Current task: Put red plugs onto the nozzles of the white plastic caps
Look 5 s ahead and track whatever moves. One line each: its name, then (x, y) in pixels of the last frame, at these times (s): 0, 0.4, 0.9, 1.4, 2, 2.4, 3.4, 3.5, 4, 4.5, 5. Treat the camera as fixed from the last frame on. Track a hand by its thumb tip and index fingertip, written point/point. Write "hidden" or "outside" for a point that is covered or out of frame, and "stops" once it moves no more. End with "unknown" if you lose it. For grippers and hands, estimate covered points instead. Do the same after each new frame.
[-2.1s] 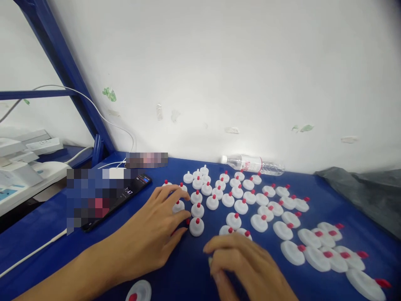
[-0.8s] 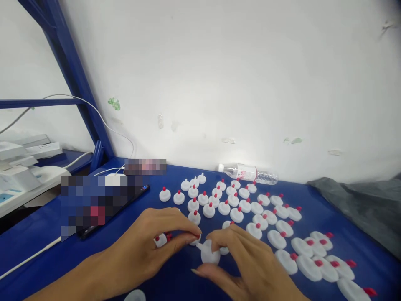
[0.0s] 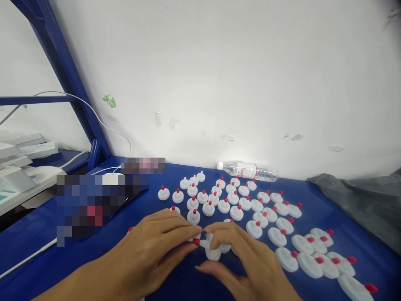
white plastic nozzle cap: (212, 247) (205, 260) (204, 256) (156, 207) hidden hidden (155, 209) stops
white plastic nozzle cap: (200, 177) (200, 177) (200, 177) (200, 177) (200, 177) (200, 177) (210, 260) (206, 262) (212, 252) (213, 250) (205, 255)
small red plug: (196, 242) hidden hidden hidden hidden hidden (154, 202) stops
left hand: (192, 244)/(205, 239) (167, 260)/(189, 268) (181, 239)/(188, 261) (150, 202)/(160, 208) (167, 247)/(169, 249) (173, 242)/(169, 251) (187, 245)/(204, 241) (190, 255)/(207, 252) (190, 250)/(210, 250) (191, 251)/(208, 240) (168, 251)/(186, 267)
right hand: (205, 264)/(212, 249) (200, 276)/(207, 269) (200, 274)/(208, 269) (217, 244)/(209, 235) (216, 234)/(205, 229) (208, 173)/(205, 171) (202, 274)/(213, 253) (200, 276)/(211, 256) (208, 267)/(212, 246) (206, 266)/(217, 255) (204, 265)/(206, 265)

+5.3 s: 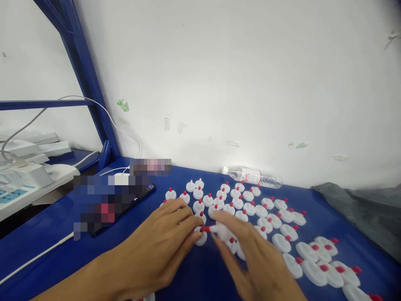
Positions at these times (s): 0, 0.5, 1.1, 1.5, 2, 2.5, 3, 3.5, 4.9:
white plastic nozzle cap: (220, 231) (212, 182) (209, 187) stops
white plastic nozzle cap: (199, 185) (199, 185) (200, 176) (214, 208) (210, 213) (200, 218) (218, 195) (201, 180) (201, 184)
white plastic nozzle cap: (190, 186) (190, 186) (190, 186) (190, 186) (190, 186) (190, 186) (190, 186) (190, 186) (214, 232)
small red plug: (205, 229) (212, 176) (211, 179) stops
small red plug: hidden hidden (183, 194) (189, 199) (198, 217) (189, 216) (209, 196) (200, 174) (202, 179)
left hand: (193, 231)/(201, 238) (180, 241)/(177, 238) (178, 202)/(184, 204) (186, 201)/(193, 202) (194, 218)/(203, 218) (183, 215)/(187, 230) (185, 222)/(185, 225) (180, 222)/(182, 230) (190, 232)/(205, 236)
right hand: (224, 239)/(215, 223) (211, 179)/(212, 180) (202, 174)/(202, 175) (212, 207)/(210, 206) (205, 217)/(200, 212) (203, 225)/(192, 206) (216, 197)/(210, 195) (197, 178)/(201, 177) (202, 250)/(207, 228)

